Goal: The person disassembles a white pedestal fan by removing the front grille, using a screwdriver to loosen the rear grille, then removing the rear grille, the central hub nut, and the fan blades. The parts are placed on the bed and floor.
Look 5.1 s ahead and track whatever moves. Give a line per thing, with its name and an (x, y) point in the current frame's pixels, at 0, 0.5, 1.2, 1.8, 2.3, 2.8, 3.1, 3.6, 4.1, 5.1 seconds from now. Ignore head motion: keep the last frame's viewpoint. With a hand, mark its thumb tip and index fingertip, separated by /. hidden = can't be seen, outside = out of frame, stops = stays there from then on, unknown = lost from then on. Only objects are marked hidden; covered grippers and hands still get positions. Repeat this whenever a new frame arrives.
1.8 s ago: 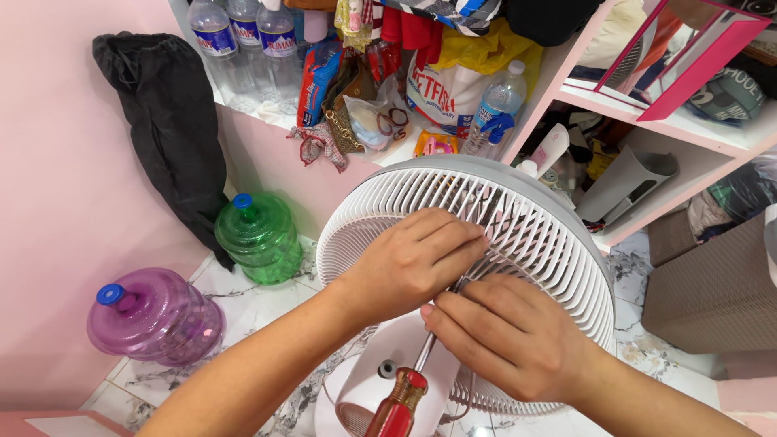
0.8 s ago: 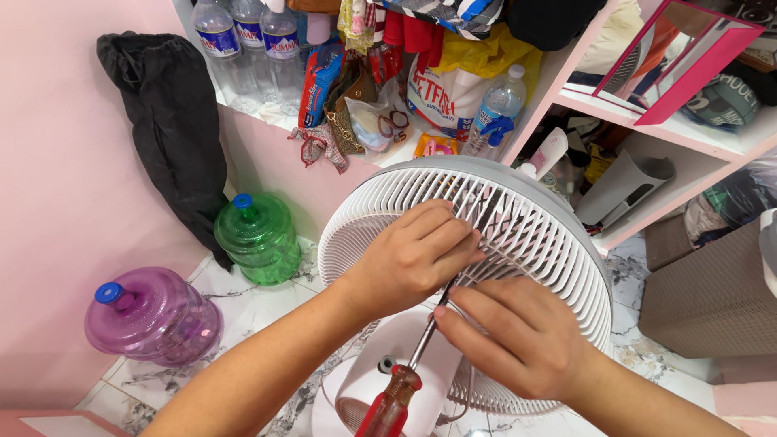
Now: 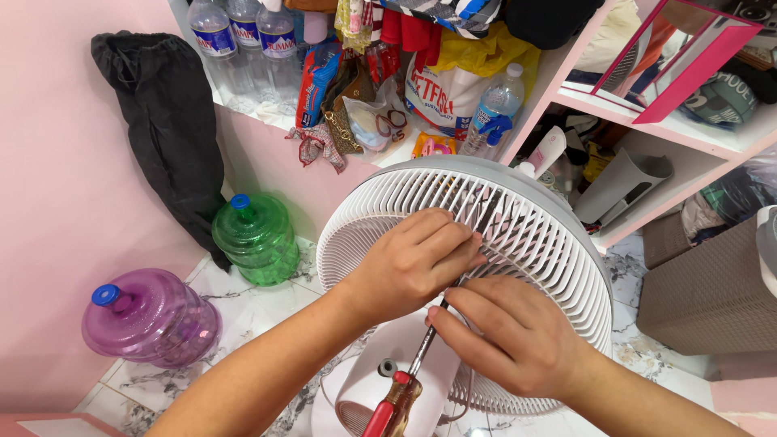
red-handled screwdriver: (427, 339) (428, 344) (426, 345) (431, 348) stops
left hand: (470, 267)/(475, 246) (458, 278)/(479, 250) (478, 267)/(475, 247) (459, 288)/(477, 259) (475, 281)/(477, 258) (469, 280)/(479, 255) (483, 279)/(483, 253) (463, 291)/(483, 264) (481, 281)/(486, 255) (483, 277)/(487, 252)
right hand: (457, 337)/(439, 310) (455, 349)/(427, 314) (459, 347)/(436, 314) (441, 329)/(449, 316) (461, 353)/(436, 314) (461, 351)/(438, 318) (460, 359)/(433, 322) (460, 357)/(438, 330) (457, 355)/(434, 321) (455, 356)/(431, 319)

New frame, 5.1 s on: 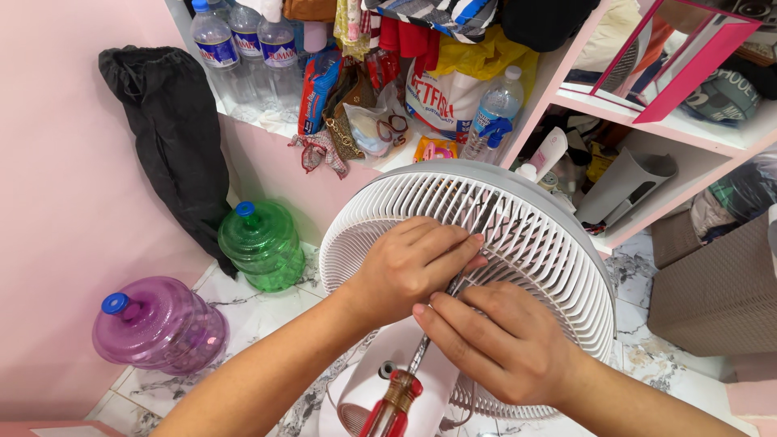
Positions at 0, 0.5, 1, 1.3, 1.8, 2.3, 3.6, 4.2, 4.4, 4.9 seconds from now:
left hand: (476, 266)/(480, 241) (459, 268)/(479, 238) (468, 260)/(475, 236) (474, 262)/(478, 236) (473, 262)/(473, 239) (455, 263)/(473, 241) (475, 263)/(476, 239) stops
right hand: (451, 344)/(426, 308) (451, 343)/(423, 303) (453, 336)/(431, 305) (451, 337)/(424, 306) (452, 332)/(430, 305) (450, 337)/(432, 311) (445, 341)/(426, 304) (455, 333)/(439, 301) (453, 338)/(435, 303) (451, 326)/(431, 292)

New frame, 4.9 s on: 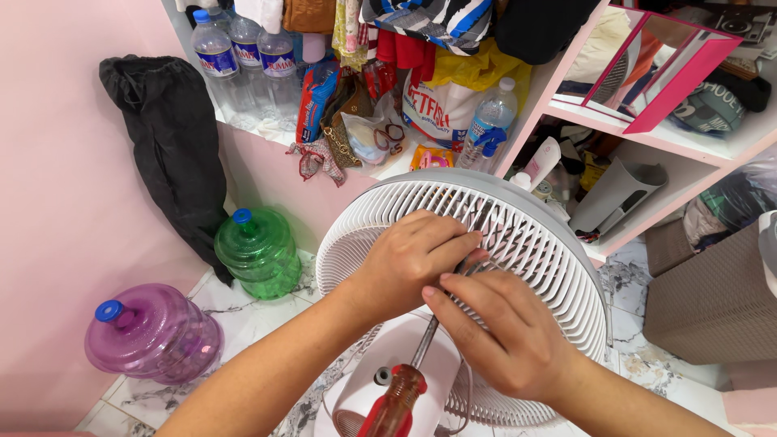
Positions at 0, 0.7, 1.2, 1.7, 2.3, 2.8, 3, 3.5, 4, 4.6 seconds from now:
red-handled screwdriver: (429, 335) (433, 330) (402, 332) (405, 336) (412, 351) (421, 389) (425, 382) (414, 403) (408, 431) (408, 419)
left hand: (478, 261)/(478, 238) (469, 261)/(477, 234) (468, 271)/(472, 243) (461, 270)/(468, 244) (449, 295)/(465, 264) (446, 318)/(452, 300) (442, 317)/(449, 301) (429, 340)/(435, 321) (429, 357)/(429, 339) (431, 345)/(428, 329)
right hand: (454, 324)/(436, 291) (452, 324)/(435, 285) (447, 337)/(427, 302) (445, 334)/(432, 306) (421, 327)/(431, 314) (430, 362)/(436, 340) (427, 359)/(437, 338) (416, 379)/(424, 356) (407, 412)/(417, 386) (407, 403)/(417, 377)

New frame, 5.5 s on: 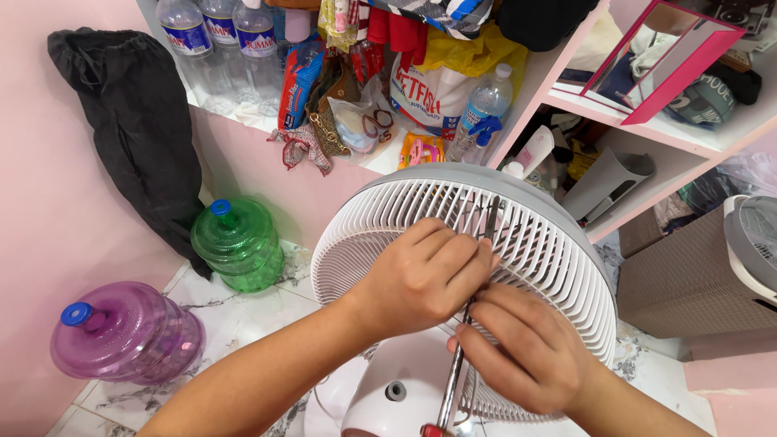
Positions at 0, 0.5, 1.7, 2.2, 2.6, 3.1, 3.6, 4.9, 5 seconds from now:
red-handled screwdriver: (458, 361) (458, 348) (445, 372) (444, 362) (446, 363) (453, 350) (454, 314) (461, 301) (461, 303)
left hand: (485, 265)/(485, 248) (476, 274)/(482, 257) (481, 287)/(480, 267) (478, 278)/(474, 260) (481, 278)/(478, 258) (491, 265)/(487, 246) (482, 245)/(506, 211) (511, 217)/(515, 195) (509, 217)/(515, 191)
right hand: (456, 338)/(471, 328) (457, 322)/(472, 313) (447, 351)/(457, 338) (445, 342)/(457, 327) (448, 342)/(460, 327) (455, 326)/(468, 313) (469, 295)/(462, 280) (478, 286)/(467, 264) (481, 284)/(470, 265)

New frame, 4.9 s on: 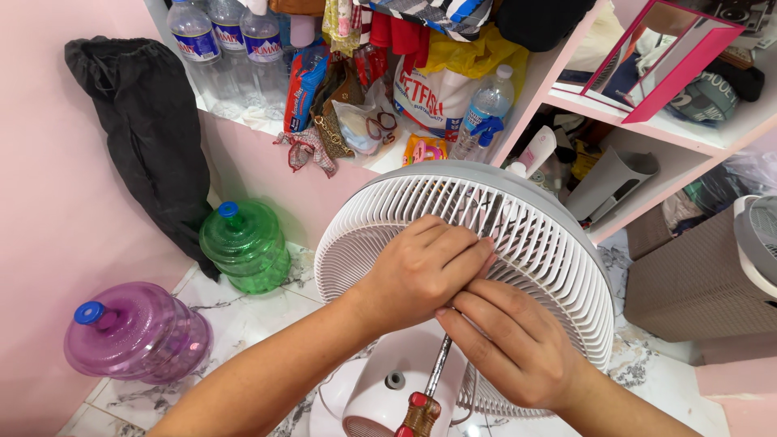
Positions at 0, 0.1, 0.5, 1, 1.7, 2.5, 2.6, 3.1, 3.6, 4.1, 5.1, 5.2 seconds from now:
red-handled screwdriver: (446, 346) (445, 349) (431, 345) (432, 344) (465, 374) outside outside outside outside outside outside outside
left hand: (484, 267)/(486, 247) (483, 267)/(486, 244) (470, 280)/(482, 249) (474, 269)/(478, 247) (487, 216)/(495, 203) (464, 336)/(462, 322) (451, 374)/(444, 367) outside outside outside outside outside
right hand: (460, 332)/(449, 307) (463, 330)/(452, 308) (464, 329)/(467, 310) (498, 304)/(509, 283) (605, 242)/(626, 217) (480, 396)/(464, 331) outside/(442, 351) outside outside outside outside outside

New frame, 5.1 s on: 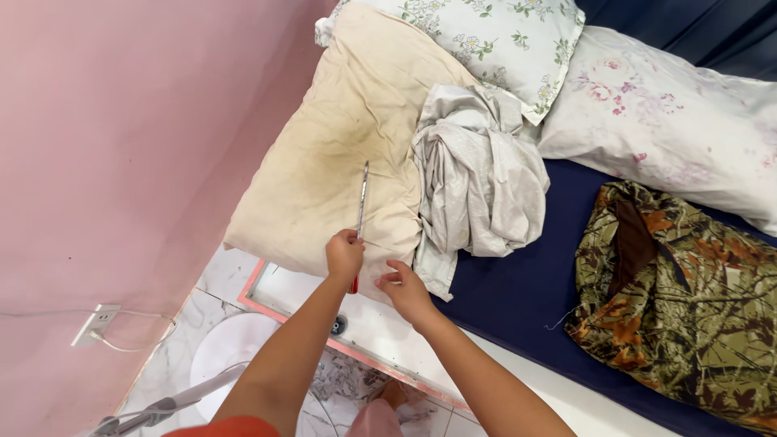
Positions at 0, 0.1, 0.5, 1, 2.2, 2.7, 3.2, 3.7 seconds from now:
red-handled screwdriver: (361, 228) (356, 231) (361, 222) (376, 214) hidden hidden hidden hidden
left hand: (357, 242)/(359, 236) (355, 240)/(355, 235) (354, 243)/(354, 235) (474, 223)/(487, 229) unknown
right hand: (379, 283)/(387, 263) (379, 279)/(385, 261) (398, 259)/(395, 248) (608, 300)/(571, 271) unknown

